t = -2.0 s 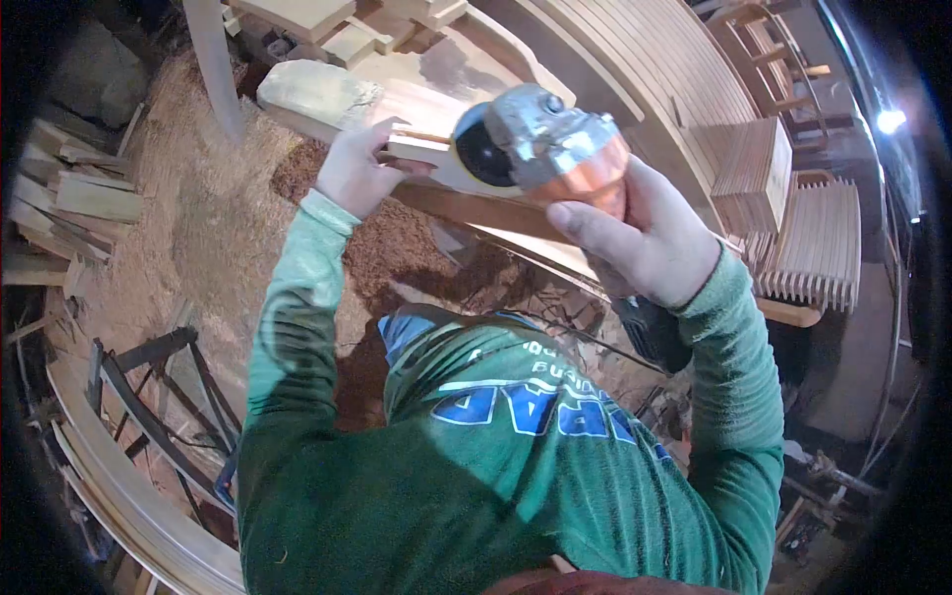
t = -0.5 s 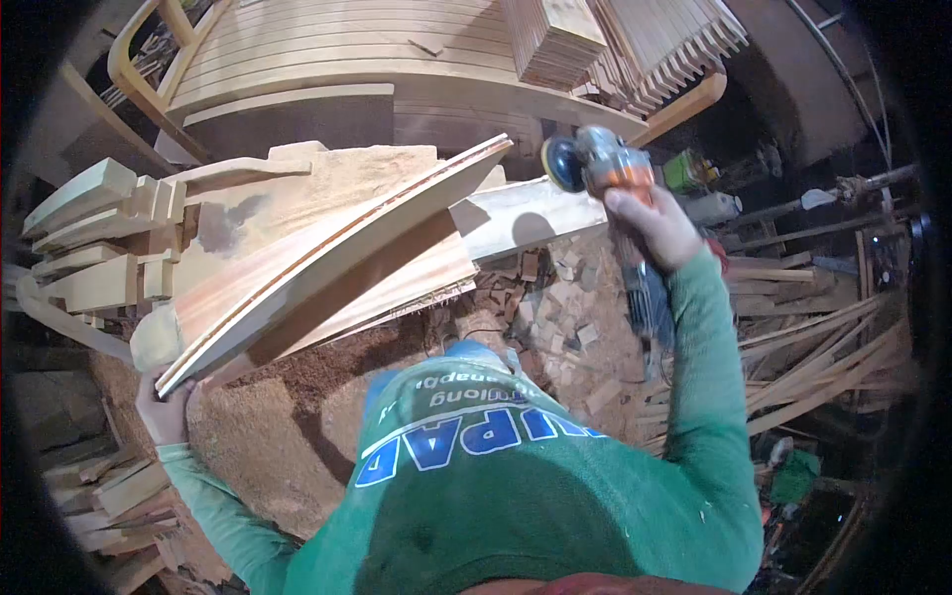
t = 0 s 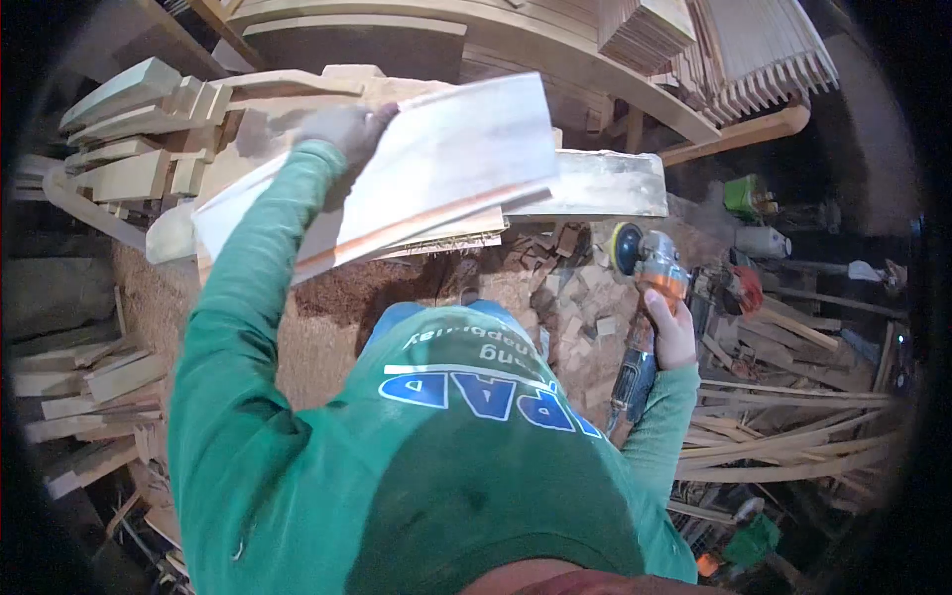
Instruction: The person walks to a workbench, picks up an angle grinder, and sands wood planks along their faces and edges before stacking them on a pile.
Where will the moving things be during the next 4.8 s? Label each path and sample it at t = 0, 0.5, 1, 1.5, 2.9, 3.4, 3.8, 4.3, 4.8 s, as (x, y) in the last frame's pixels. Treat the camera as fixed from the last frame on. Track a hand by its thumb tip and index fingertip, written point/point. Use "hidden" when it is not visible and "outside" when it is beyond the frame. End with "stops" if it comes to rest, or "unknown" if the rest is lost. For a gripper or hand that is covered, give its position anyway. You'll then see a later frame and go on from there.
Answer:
orange and grey angle grinder: (656, 297) (672, 290) (614, 216) (329, 201) (308, 217) (603, 124) (561, 114) (225, 268) (170, 310)
pair of curved planks with a reddish streak: (394, 171) (390, 213) (364, 188) (313, 208) (321, 210) (368, 199) (348, 203) (276, 232) (349, 167)
left hand: (393, 111)/(362, 133) (373, 263)/(401, 223) (211, 280)/(200, 251) (216, 281)/(205, 258) (212, 286)/(204, 264) (218, 293)/(208, 279) (217, 291)/(206, 277) (213, 286)/(200, 271) (212, 287)/(204, 266)
right hand: (652, 293)/(647, 285) (665, 286)/(663, 276) (602, 230)/(596, 209) (299, 225)/(342, 187) (286, 256)/(315, 190) (580, 130)/(589, 125) (537, 131)/(550, 117) (214, 308)/(233, 238) (175, 343)/(170, 290)

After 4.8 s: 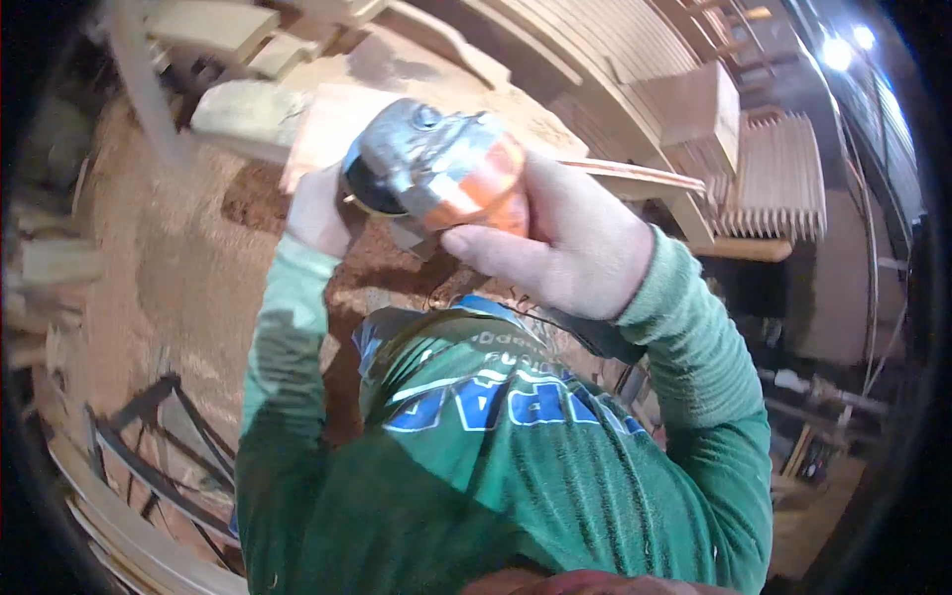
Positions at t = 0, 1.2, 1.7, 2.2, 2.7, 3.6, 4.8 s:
orange and grey angle grinder: (479, 196) (745, 237) (739, 268) (723, 284) (691, 289) (515, 182) hidden
pair of curved planks with a reddish streak: (573, 168) (505, 180) (598, 180) (612, 191) (635, 188) (237, 210) (714, 170)
left hand: (368, 194)/(376, 164) (337, 204)/(330, 184) (571, 158)/(582, 116) (696, 323)/(674, 328) (625, 199)/(649, 164) (231, 333)/(183, 333) (688, 64)/(704, 57)
right hand: (475, 241)/(470, 171) (742, 230)/(735, 228) (742, 263)/(729, 259) (731, 275)/(721, 268) (697, 293)/(686, 281) (525, 196)/(506, 195) (730, 243)/(708, 208)

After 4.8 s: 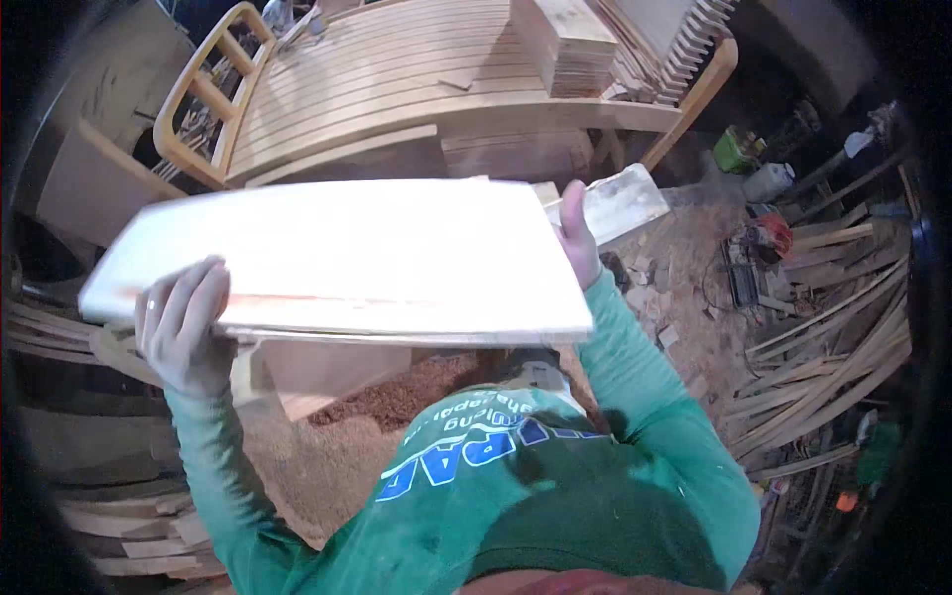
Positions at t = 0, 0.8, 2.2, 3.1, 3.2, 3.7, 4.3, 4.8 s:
orange and grey angle grinder: hidden (410, 263) (414, 243) (402, 272) (403, 268) (401, 286) (479, 261) (567, 214)
pair of curved planks with a reddish streak: (357, 256) (621, 40) (570, 6) stops
left hand: (223, 287)/(216, 269) (484, 290)/(480, 256) (472, 258)/(476, 237) (470, 272)/(465, 259) (470, 262)/(463, 246) (493, 323)/(469, 315) (525, 367)/(490, 298) (587, 324)/(575, 295)
right hand: (566, 192)/(492, 204) (663, 78)/(652, 70) (575, 32)/(575, 44) (547, 56)/(557, 69) (528, 93)/(541, 101) (422, 297)/(419, 270) (483, 234)/(461, 240) (552, 208)/(553, 210)

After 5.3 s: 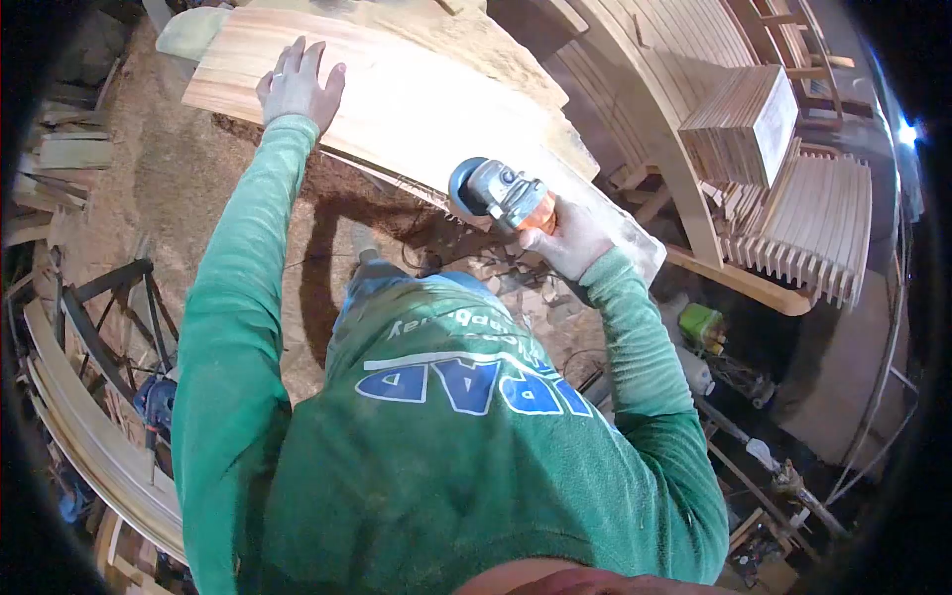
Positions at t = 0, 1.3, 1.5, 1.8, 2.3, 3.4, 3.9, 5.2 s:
orange and grey angle grinder: (535, 213) (534, 190) (572, 142) (552, 174) (533, 178) (503, 174) (550, 177) (528, 221)
left hand: (336, 66)/(315, 43) (318, 61)/(310, 49) (45, 225)/(52, 144) unknown
right hand: (514, 238)/(529, 201) (511, 208)/(517, 168) (543, 147)/(550, 147) (527, 180)/(532, 161) (505, 189)/(513, 158) (476, 181)/(491, 158) (523, 187)/(522, 171) (498, 213)/(503, 212)

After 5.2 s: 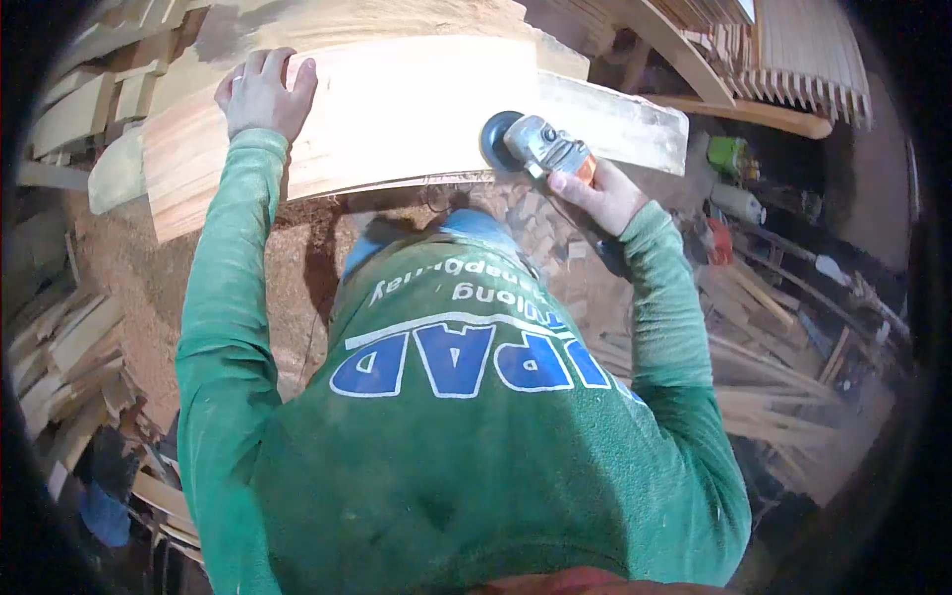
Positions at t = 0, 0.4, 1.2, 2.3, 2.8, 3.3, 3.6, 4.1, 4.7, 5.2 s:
orange and grey angle grinder: (577, 171) (566, 179) (576, 45) (571, 170) (576, 164) (641, 119) (666, 187) (616, 203) (591, 68) (583, 148)
wide pale curved plank: (354, 119) (354, 119) (354, 119) (354, 119) (354, 119) (354, 123) (346, 68) (356, 109) stops
left hand: (307, 64)/(288, 54) (305, 64)/(286, 52) (479, 186)/(489, 152) (336, 211)/(351, 144) (381, 203)/(410, 145) (435, 194)/(475, 160) (367, 68)/(319, 50) (386, 50)/(367, 29) (372, 52)/(353, 34) (374, 51)/(356, 35)
right hand: (551, 180)/(544, 167) (537, 189)/(538, 175) (554, 52)/(560, 64) (548, 198)/(539, 149) (558, 193)/(555, 151) (635, 107)/(624, 104) (680, 179)/(658, 172) (603, 207)/(590, 186) (571, 79)/(567, 76) (564, 170)/(556, 135)

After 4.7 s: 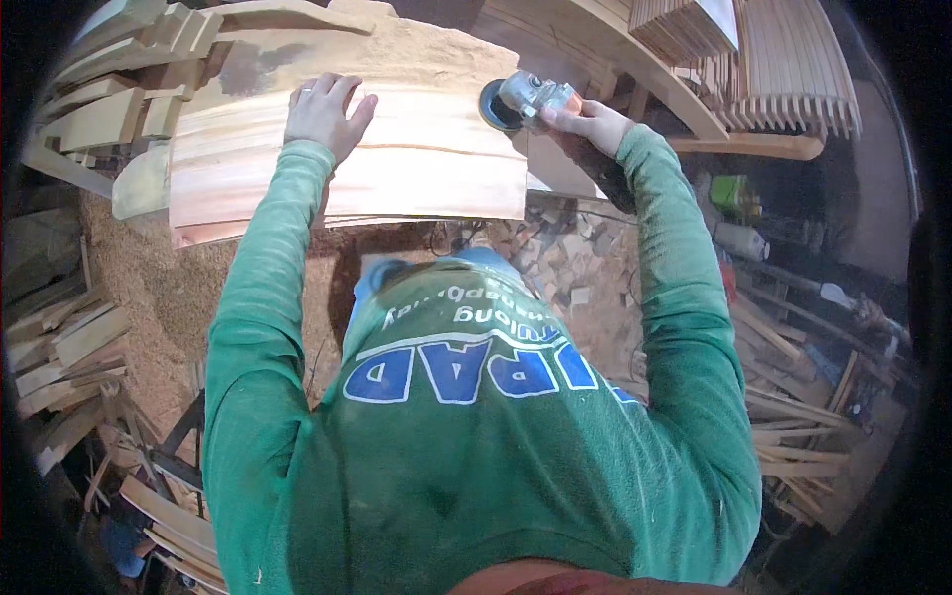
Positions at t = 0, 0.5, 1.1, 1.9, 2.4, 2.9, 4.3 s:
orange and grey angle grinder: (565, 109) (555, 184) (555, 202) (555, 140) (560, 142) (524, 187) (571, 136)
right hand: (543, 119)/(547, 119) (535, 204)/(532, 173) (528, 220)/(530, 197) (529, 146)/(536, 146) (531, 147)/(538, 142) (495, 209)/(495, 188) (548, 146)/(560, 150)

